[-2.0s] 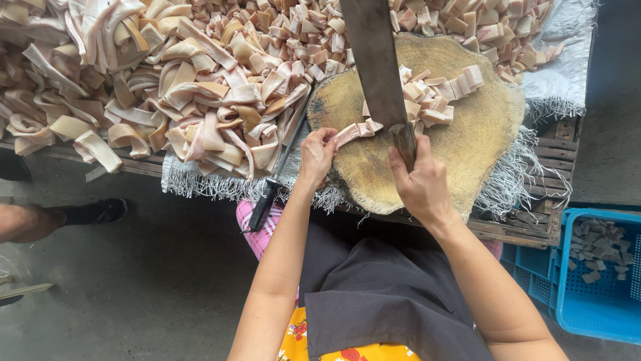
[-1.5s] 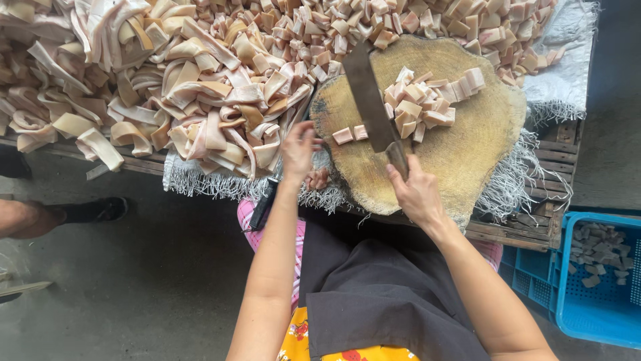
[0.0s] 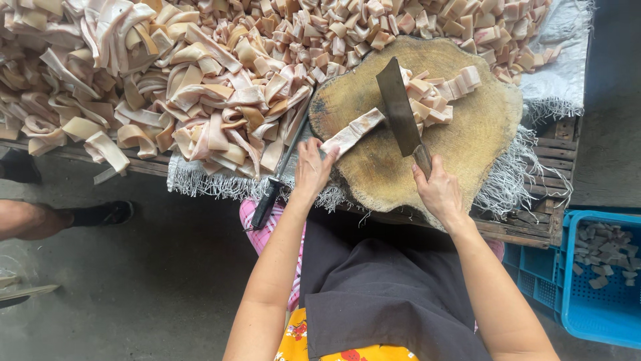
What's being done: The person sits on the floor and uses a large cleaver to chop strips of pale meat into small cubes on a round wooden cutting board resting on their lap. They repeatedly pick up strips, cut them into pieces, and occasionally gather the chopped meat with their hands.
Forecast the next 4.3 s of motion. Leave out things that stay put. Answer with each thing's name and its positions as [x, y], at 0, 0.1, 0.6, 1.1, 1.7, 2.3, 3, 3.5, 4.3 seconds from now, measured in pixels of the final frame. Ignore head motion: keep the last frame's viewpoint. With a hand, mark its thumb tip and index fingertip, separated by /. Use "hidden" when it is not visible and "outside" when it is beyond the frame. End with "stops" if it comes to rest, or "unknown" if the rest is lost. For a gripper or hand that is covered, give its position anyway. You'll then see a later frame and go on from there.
large cleaver: [399, 107] [397, 107] [417, 52] [374, 96] [360, 75] [359, 107] [368, 108] [355, 96] [368, 113]
pale meat strip: [353, 133] [353, 133] [356, 138] [344, 139] [342, 136] [344, 149] [334, 137] [344, 134] [344, 136]
left hand: [337, 150]/[319, 145] [338, 150]/[321, 146] [343, 151]/[334, 147] [328, 143]/[322, 138] [325, 142]/[320, 137] [329, 156]/[331, 148] [317, 140]/[316, 134] [329, 136]/[327, 129] [336, 135]/[332, 129]
right hand: [414, 165]/[429, 163] [412, 167]/[427, 165] [416, 134]/[432, 128] [398, 158]/[410, 153] [388, 157]/[400, 151] [386, 168]/[400, 160] [394, 161]/[406, 160] [379, 155]/[395, 149] [393, 171]/[405, 170]

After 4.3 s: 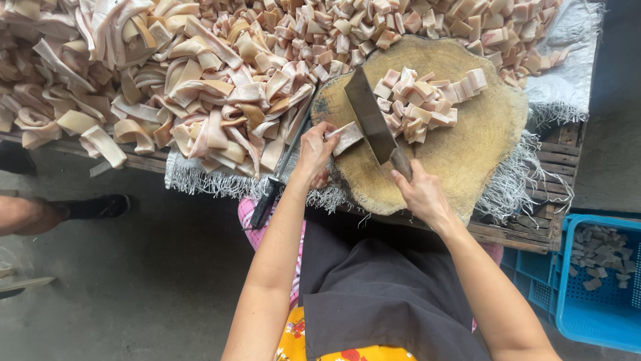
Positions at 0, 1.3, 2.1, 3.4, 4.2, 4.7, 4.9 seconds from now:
large cleaver: [371, 116] [348, 118] [350, 127] [417, 73] [375, 100] [421, 71] [371, 120]
pale meat strip: [272, 151] [272, 151] [273, 148] [360, 149] [363, 149] [365, 149] [359, 154]
left hand: [337, 136]/[333, 131] [345, 140]/[341, 134] [278, 157]/[265, 143] [341, 151]/[335, 154] [348, 152]/[343, 154] [355, 151]/[346, 151] [350, 153]/[343, 154]
right hand: [394, 175]/[406, 174] [374, 174]/[389, 168] [383, 178]/[395, 173] [426, 164]/[439, 159] [394, 174]/[410, 167] [421, 168]/[437, 158] [397, 181]/[411, 175]

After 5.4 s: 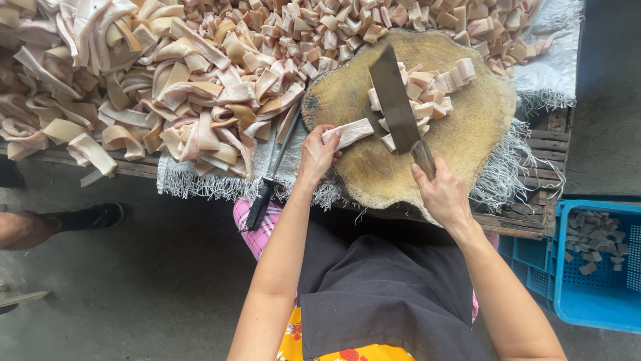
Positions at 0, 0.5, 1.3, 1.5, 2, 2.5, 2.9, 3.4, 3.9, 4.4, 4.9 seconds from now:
large cleaver: [395, 100] [359, 104] [366, 74] [369, 59] [364, 62] [349, 107] [351, 92] [392, 104] [393, 110] [390, 109] [380, 107]
pale meat strip: hidden hidden hidden hidden hidden hidden hidden hidden [273, 114] [354, 136] [337, 133]
left hand: [338, 131]/[335, 129] [329, 137]/[322, 131] [332, 134]/[329, 127] [334, 135]/[329, 130] [330, 129]/[327, 122] [337, 134]/[333, 127] [278, 140]/[273, 129] [253, 133]/[248, 125] [271, 107]/[278, 105] [325, 138]/[315, 129] [318, 143]/[313, 136]
right hand: [414, 165]/[426, 164] [381, 163]/[396, 156] [389, 154]/[402, 146] [380, 156]/[392, 152] [390, 157]/[404, 151] [379, 162]/[387, 159] [378, 170]/[388, 166] [411, 163]/[426, 166] [413, 170]/[425, 165] [403, 171]/[415, 167] [396, 167]/[408, 161]

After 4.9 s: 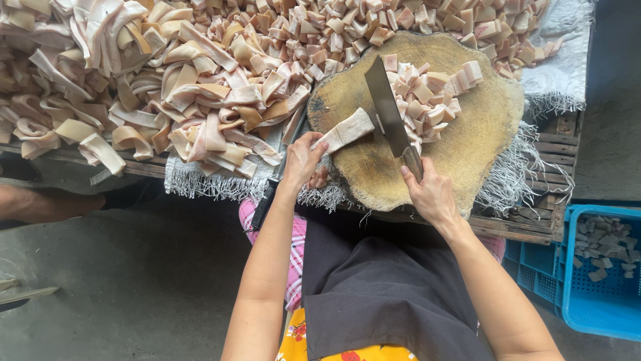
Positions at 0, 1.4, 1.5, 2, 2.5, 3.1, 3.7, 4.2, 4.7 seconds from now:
large cleaver: [387, 106] [380, 103] [373, 79] [360, 98] [360, 91] [380, 108] [352, 103] [395, 79] [384, 95]
pale meat strip: [344, 132] [353, 162] [353, 162] [353, 162] [349, 161] [343, 135] [349, 136] [352, 152] [352, 152]
left hand: [324, 143]/[319, 135] [359, 138]/[349, 121] [355, 137]/[345, 118] [354, 135]/[350, 123] [333, 163]/[329, 162] [329, 142]/[331, 139] [337, 139]/[331, 136] [343, 126]/[358, 114] [358, 133]/[349, 113]
right hand: [403, 167]/[414, 161] [398, 168]/[408, 164] [393, 159]/[406, 148] [387, 155]/[396, 158] [393, 160]/[405, 150] [402, 162]/[415, 160] [375, 161]/[391, 156] [408, 159]/[413, 159] [401, 164]/[409, 164]

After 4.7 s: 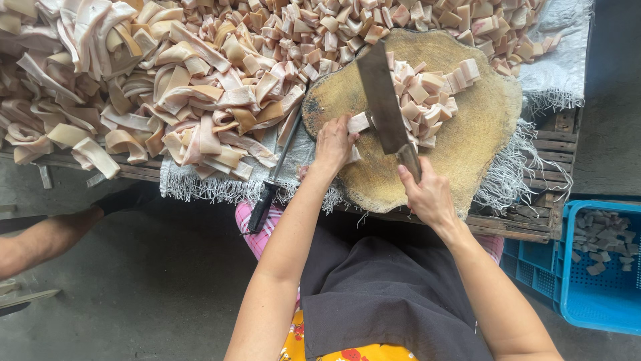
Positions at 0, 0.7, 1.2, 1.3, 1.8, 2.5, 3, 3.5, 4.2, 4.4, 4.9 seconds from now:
large cleaver: [383, 98] [383, 87] [349, 119] [368, 111] [380, 63] [354, 109] [356, 64] [384, 88] [397, 104] stops
pale meat strip: [353, 154] [353, 154] [341, 155] [343, 152] [355, 133] [353, 133] [353, 134] [353, 134] hidden hidden hidden
pale meat strip: hidden hidden hidden hidden [286, 104] [286, 104] [286, 104] [286, 104] [285, 113] [269, 118] [363, 124]
left hand: [357, 136]/[348, 115] [348, 132]/[346, 115] [330, 161]/[321, 160] [331, 155]/[323, 149] [341, 137]/[336, 135] [343, 134]/[340, 132] [333, 132]/[333, 126] [301, 129]/[297, 121] [268, 129]/[263, 128] [247, 128]/[249, 129] [331, 147]/[341, 140]
right hand: [400, 167]/[408, 167] [399, 151]/[403, 151] [384, 172]/[396, 165] [398, 167]/[412, 162] [395, 156]/[405, 149] [374, 163]/[390, 155] [382, 159]/[392, 152] [396, 161]/[403, 166] [416, 161]/[431, 156] stops

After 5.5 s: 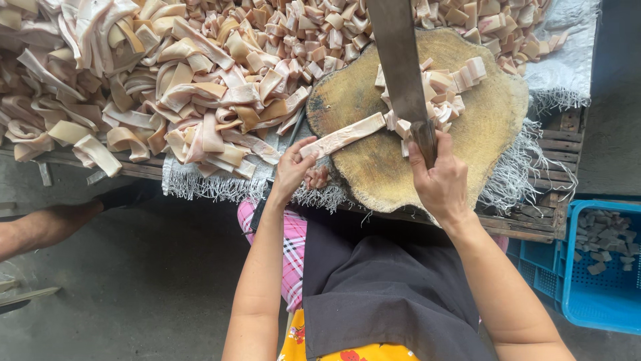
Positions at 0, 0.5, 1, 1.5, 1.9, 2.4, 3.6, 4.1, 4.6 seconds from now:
large cleaver: [399, 60] [381, 63] [370, 86] [356, 102] [355, 63] [379, 61] [367, 83] [362, 112] [396, 96]
left hand: [316, 155]/[316, 140] [310, 149]/[308, 141] [313, 148]/[309, 141] [320, 144]/[316, 139] [325, 141]/[322, 137] [334, 136]/[332, 132] [321, 139]/[316, 128] [286, 127]/[283, 136] [301, 115]/[293, 119]
right hand: [412, 148]/[426, 140] [403, 142]/[417, 140] [396, 148]/[410, 140] [386, 158]/[398, 157] [380, 154]/[391, 149] [396, 149]/[409, 140] [390, 157]/[400, 151] [393, 169]/[409, 163] [411, 157]/[429, 156]

